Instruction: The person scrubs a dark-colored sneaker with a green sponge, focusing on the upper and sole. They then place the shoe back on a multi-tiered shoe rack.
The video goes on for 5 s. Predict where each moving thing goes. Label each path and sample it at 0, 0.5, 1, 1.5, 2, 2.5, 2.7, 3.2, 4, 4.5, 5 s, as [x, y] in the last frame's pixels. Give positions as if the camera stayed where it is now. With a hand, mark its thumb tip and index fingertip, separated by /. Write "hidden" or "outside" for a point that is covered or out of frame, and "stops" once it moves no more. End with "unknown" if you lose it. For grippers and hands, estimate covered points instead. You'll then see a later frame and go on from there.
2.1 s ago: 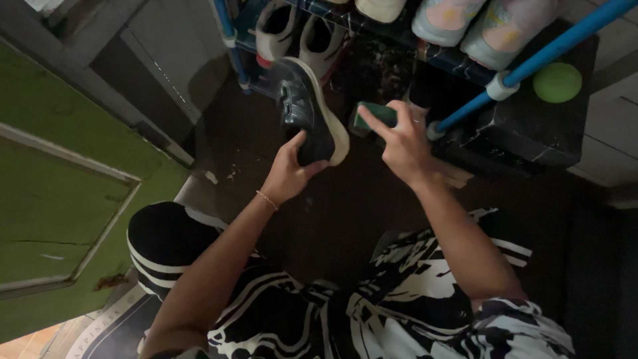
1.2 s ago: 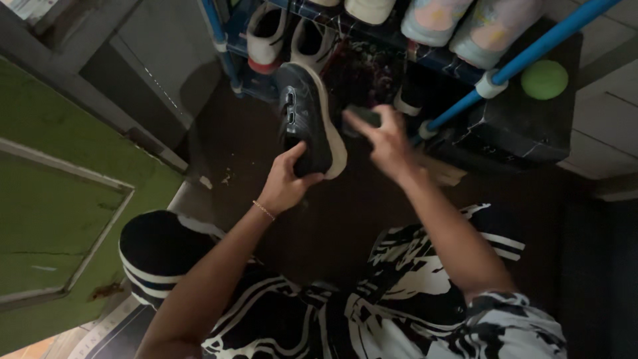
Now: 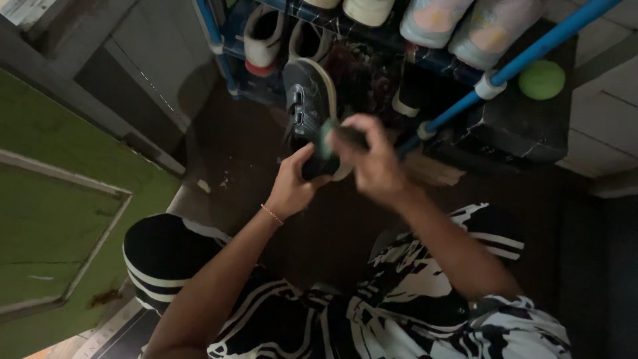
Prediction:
black sneaker with cream sole: [312, 116] [314, 120] [309, 122] [307, 119] [304, 124] [298, 126] [298, 122] [299, 120] [306, 121] [306, 123] [306, 128]
green sponge: [344, 139] [350, 139] [353, 130] [355, 122] [349, 124] [338, 131] [319, 162] [320, 161] [363, 117] [363, 122] [359, 124]
left hand: [329, 179]/[323, 153] [331, 184]/[324, 161] [327, 178]/[320, 155] [326, 174]/[314, 143] [323, 175]/[312, 143] [321, 174]/[315, 146] [318, 178]/[311, 142] [315, 166]/[301, 130] [320, 178]/[309, 136] stops
right hand: [348, 157]/[326, 144] [356, 155]/[332, 139] [359, 155]/[338, 132] [363, 148]/[339, 131] [357, 147]/[335, 130] [352, 155]/[324, 135] [334, 173]/[304, 169] [332, 168]/[303, 167] [367, 137]/[354, 105] [366, 141]/[347, 113] [366, 141]/[344, 115]

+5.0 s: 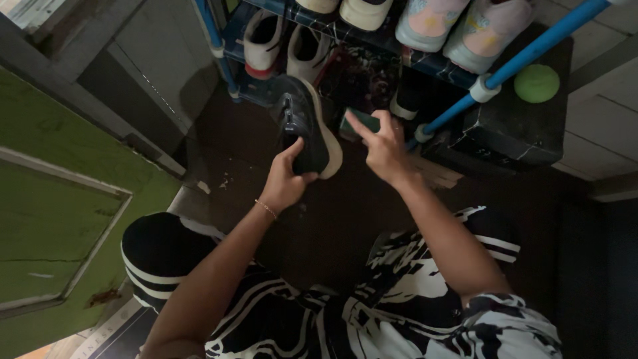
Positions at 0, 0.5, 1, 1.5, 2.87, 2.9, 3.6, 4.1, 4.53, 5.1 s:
black sneaker with cream sole: [307, 127] [317, 128] [323, 128] [325, 117] [327, 114] [328, 114] [324, 120] [317, 120] [325, 110] [326, 108]
green sponge: [360, 123] [366, 119] [359, 127] [333, 151] [330, 161] [329, 162] [368, 124] [357, 135] [330, 140] [335, 137]
left hand: [317, 176]/[306, 134] [317, 186]/[317, 152] [329, 175]/[322, 144] [327, 183]/[332, 156] [321, 180]/[323, 167] [319, 180]/[326, 168] [325, 181]/[314, 170] [318, 179]/[315, 169] [314, 183]/[321, 164] [312, 179]/[323, 156]
right hand: [367, 140]/[345, 114] [369, 136]/[364, 101] [357, 143]/[357, 110] [337, 160]/[317, 155] [347, 160]/[321, 150] [344, 165]/[315, 159] [375, 140]/[352, 111] [358, 146]/[334, 126] [338, 158]/[320, 143] [338, 156]/[324, 135]

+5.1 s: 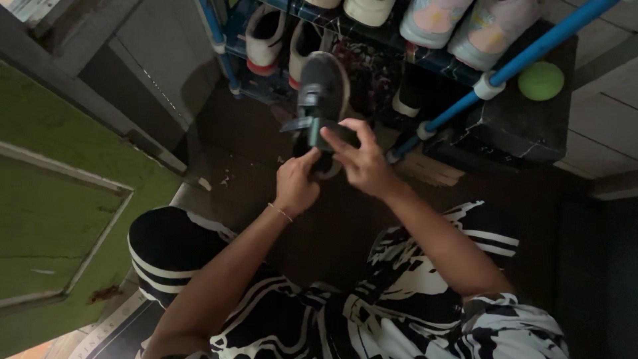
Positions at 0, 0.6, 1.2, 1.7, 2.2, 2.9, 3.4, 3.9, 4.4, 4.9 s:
black sneaker with cream sole: [323, 106] [313, 119] [340, 102] [318, 113] [311, 120] [313, 132] [321, 127] [315, 129] stops
green sponge: [333, 135] [358, 125] [371, 137] [357, 137] [350, 138] [347, 136] [355, 141] [353, 141] [356, 130] [354, 130]
left hand: [310, 177]/[320, 154] [314, 177]/[313, 162] [315, 161]/[318, 136] [287, 134]/[311, 126] [289, 140]/[308, 134] [270, 140]/[306, 138] [263, 135]/[319, 140] [257, 142]/[311, 146] [257, 147]/[308, 153] [255, 146]/[306, 156]
right hand: [336, 154]/[322, 133] [358, 142]/[349, 113] [355, 142]/[346, 130] [351, 138]/[362, 129] [346, 146]/[328, 129] [343, 153]/[331, 131] [352, 155]/[340, 135] [355, 154]/[338, 136] [355, 152]/[343, 123] [350, 149]/[340, 123]

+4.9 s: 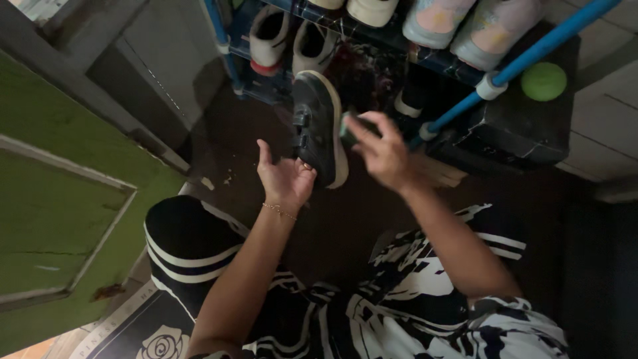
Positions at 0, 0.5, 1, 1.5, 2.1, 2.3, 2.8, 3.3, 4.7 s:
green sponge: [359, 128] [363, 119] [369, 115] [375, 106] [374, 104] [312, 164] [316, 171] [321, 170] [355, 140]
left hand: [259, 141]/[310, 153] [252, 139]/[308, 154] [251, 141]/[294, 160] [257, 144]/[300, 162] [266, 144]/[311, 159] [269, 145]/[315, 152] [280, 139]/[315, 149] [303, 142]/[313, 147] [299, 144]/[312, 144]
right hand: [355, 147]/[345, 120] [357, 133]/[348, 111] [365, 128]/[351, 107] [370, 117]/[358, 100] [369, 121]/[357, 97] [324, 171]/[298, 167] [323, 176]/[300, 176] [324, 175]/[302, 180] [351, 154]/[334, 139]

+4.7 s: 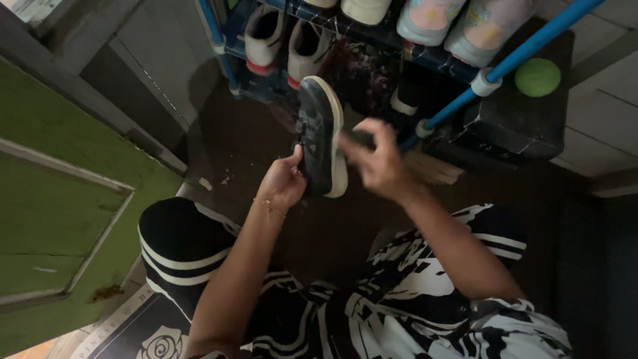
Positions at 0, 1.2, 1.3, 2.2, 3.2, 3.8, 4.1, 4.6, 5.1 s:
black sneaker with cream sole: [321, 136] [333, 137] [323, 135] [331, 131] [305, 129] [309, 129] [308, 130] [314, 128] [319, 136]
green sponge: [354, 141] [323, 181] [345, 141] [321, 173] [327, 183] [332, 158] [346, 136] [349, 132] [357, 124]
left hand: [298, 145]/[311, 145] [304, 149]/[316, 151] [298, 148]/[312, 147] [270, 139]/[320, 156] [284, 134]/[308, 127] [291, 146]/[309, 142] [287, 146]/[305, 138] [293, 147]/[309, 144] [298, 147]/[316, 142]
right hand: [350, 154]/[333, 140] [324, 187]/[309, 190] [338, 154]/[323, 145] [325, 181]/[305, 177] [328, 186]/[314, 186] [333, 164]/[313, 165] [344, 152]/[332, 137] [347, 147]/[331, 136] [355, 140]/[338, 124]

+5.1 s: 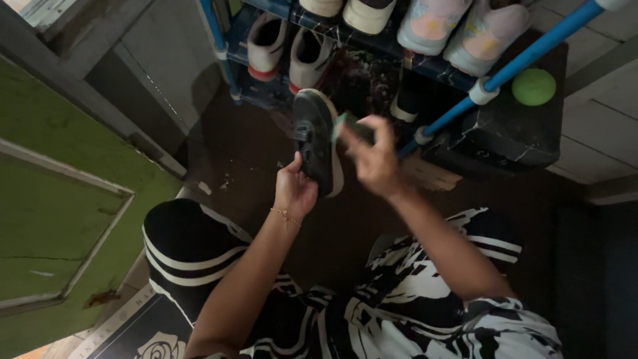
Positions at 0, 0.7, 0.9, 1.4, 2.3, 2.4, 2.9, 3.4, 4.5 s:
black sneaker with cream sole: [317, 142] [319, 133] [319, 143] [321, 140] [310, 135] [310, 132] [323, 130] [324, 126] [313, 126]
green sponge: [354, 130] [319, 172] [346, 130] [344, 144] [323, 186] [335, 168] [329, 167] [324, 159] [319, 167]
right hand: [353, 146]/[336, 129] [330, 172]/[310, 163] [352, 142]/[330, 129] [341, 160]/[330, 145] [329, 192]/[315, 191] [337, 178]/[317, 178] [326, 177]/[310, 175] [330, 165]/[306, 165] [325, 175]/[307, 160]

